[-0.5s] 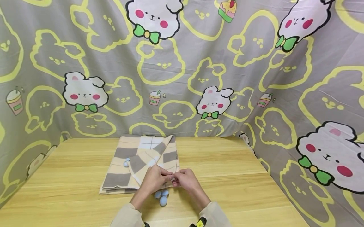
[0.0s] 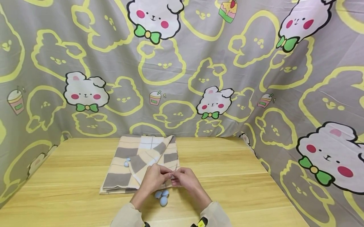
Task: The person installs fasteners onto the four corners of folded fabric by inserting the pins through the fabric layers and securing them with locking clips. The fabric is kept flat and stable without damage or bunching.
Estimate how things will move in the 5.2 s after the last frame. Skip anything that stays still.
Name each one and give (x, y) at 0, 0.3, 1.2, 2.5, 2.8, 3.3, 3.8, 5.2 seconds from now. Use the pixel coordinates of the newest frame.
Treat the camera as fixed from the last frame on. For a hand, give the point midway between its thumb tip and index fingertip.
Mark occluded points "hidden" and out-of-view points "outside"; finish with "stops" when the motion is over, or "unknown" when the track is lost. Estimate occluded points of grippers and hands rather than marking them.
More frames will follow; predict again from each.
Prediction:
round blue locking clip: (158, 195) (158, 195) (158, 195) (158, 195) (158, 195) (158, 195) (159, 195) (165, 167)
left hand: (173, 176) (172, 175) (173, 176) (173, 175) (170, 176) (159, 187) (158, 197) (165, 168)

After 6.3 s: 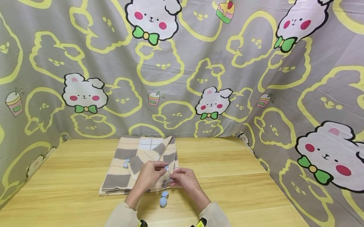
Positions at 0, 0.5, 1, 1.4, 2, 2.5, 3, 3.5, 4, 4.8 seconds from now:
round blue locking clip: (167, 168) (168, 169) (168, 169) (168, 170) (169, 169) (169, 169) (169, 170) (169, 170) (164, 163) (132, 160)
left hand: (167, 169) (169, 171) (169, 171) (170, 171) (168, 166) (169, 168) (171, 173) (170, 180) (161, 169) (128, 166)

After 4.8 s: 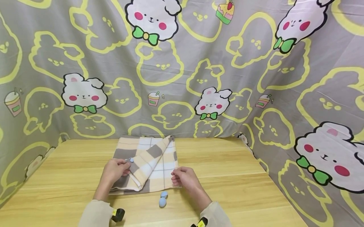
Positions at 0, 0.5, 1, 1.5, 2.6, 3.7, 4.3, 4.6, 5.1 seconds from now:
small fastener pin: hidden hidden hidden hidden hidden hidden (186, 183) (186, 181) (186, 172)
left hand: (127, 166) (127, 164) (135, 159) (155, 168) (166, 174) stops
right hand: (172, 175) (175, 184) (177, 186) (174, 179) (176, 168) (188, 183) (188, 184) (188, 181) (184, 172)

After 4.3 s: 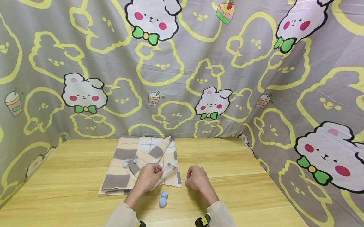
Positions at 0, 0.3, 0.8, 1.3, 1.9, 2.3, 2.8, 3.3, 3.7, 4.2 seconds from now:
small fastener pin: (187, 183) (186, 181) (186, 172) (182, 170) (175, 172) (172, 173) stops
right hand: (189, 184) (188, 181) (184, 172) (181, 172) (175, 176) (172, 177) stops

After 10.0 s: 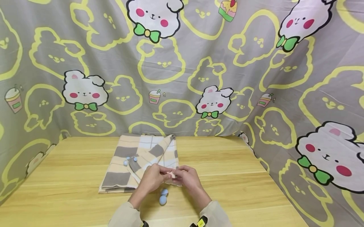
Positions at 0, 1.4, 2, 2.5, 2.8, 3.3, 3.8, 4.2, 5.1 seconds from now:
round blue locking clip: (164, 192) (165, 193) (166, 187) (165, 167) (166, 165) (167, 166) (170, 166) stops
left hand: (172, 175) (167, 192) (169, 188) (168, 169) (167, 165) (169, 166) stops

